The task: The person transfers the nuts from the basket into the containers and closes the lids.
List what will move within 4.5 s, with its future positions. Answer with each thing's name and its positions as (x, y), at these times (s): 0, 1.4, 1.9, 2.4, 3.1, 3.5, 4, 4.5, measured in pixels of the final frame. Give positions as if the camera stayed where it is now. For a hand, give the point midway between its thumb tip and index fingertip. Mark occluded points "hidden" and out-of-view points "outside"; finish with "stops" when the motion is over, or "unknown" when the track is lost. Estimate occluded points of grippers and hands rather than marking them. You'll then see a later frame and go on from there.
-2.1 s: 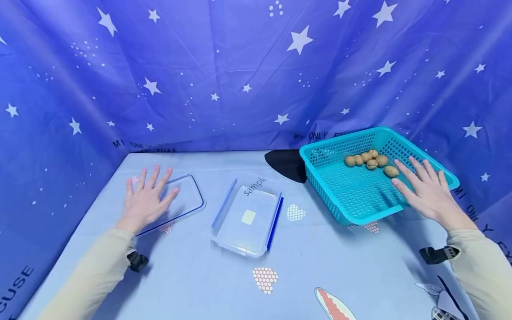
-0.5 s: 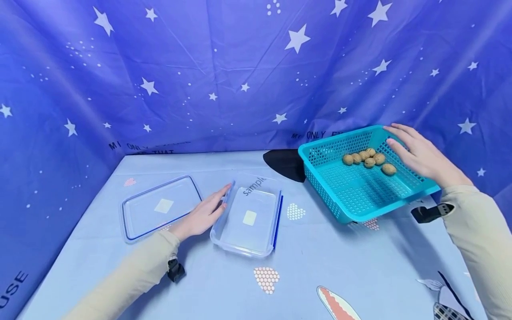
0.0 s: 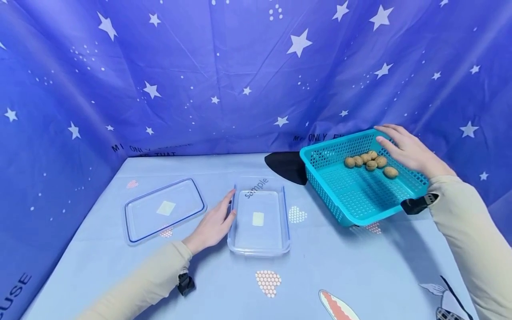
clear plastic container: (259, 219) (261, 219) (261, 219) (261, 219) (261, 219) (262, 219) (262, 212) (262, 208)
walnut: (350, 163) (347, 162) (347, 163) (345, 165) (342, 152) (343, 147) (333, 146) (312, 152)
right hand: (382, 133) (353, 156) (351, 161) (350, 164) (346, 147) (348, 142) (337, 142) (316, 148)

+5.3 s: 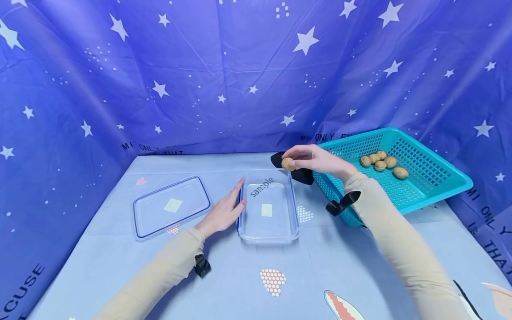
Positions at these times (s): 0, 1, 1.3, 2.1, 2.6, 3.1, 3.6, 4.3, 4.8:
walnut: (288, 164) (258, 184) (255, 192) (254, 216) stops
right hand: (290, 160) (260, 183) (258, 184) (266, 181) (285, 175) (303, 174) (333, 153) (346, 153) (356, 153)

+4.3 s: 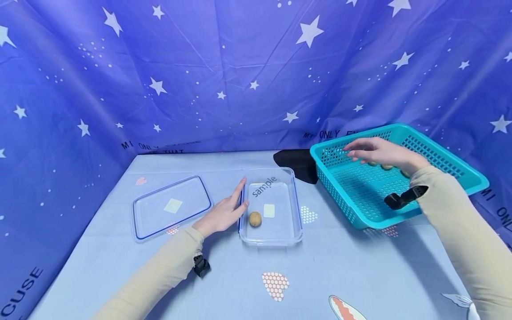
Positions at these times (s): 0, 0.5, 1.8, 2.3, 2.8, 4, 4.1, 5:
walnut: hidden hidden (371, 166) (364, 165) (358, 155) (340, 144) (337, 146) (304, 161)
right hand: (352, 152) (363, 151) (374, 162) (368, 163) (363, 153) (344, 143) (341, 143) (307, 159)

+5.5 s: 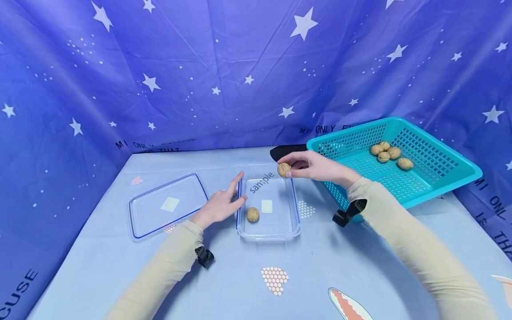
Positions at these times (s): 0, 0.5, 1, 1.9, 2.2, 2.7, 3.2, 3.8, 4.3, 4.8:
walnut: (284, 170) (272, 183) (266, 204) (259, 227) stops
right hand: (286, 169) (274, 183) (269, 204) (273, 207) (280, 202) (290, 192) (310, 173) (337, 157) (357, 146) (372, 139)

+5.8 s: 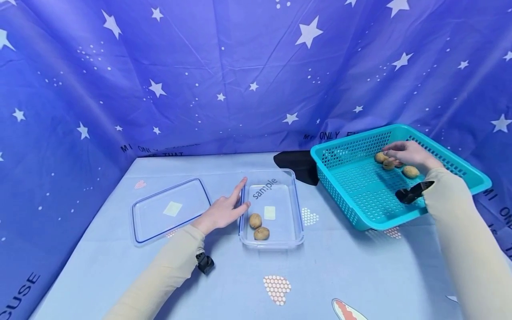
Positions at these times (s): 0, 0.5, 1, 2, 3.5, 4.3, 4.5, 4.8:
walnut: (389, 164) (389, 164) (387, 164) (367, 172) (351, 163) (341, 161) (332, 166) (317, 174)

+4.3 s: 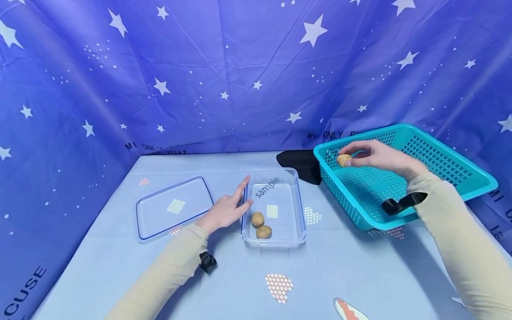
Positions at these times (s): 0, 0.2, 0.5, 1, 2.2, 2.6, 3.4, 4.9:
walnut: (344, 160) (335, 165) (320, 173) (299, 192) (275, 235) stops
right hand: (347, 159) (339, 163) (323, 173) (301, 194) (292, 207) (311, 187) (368, 157) unknown

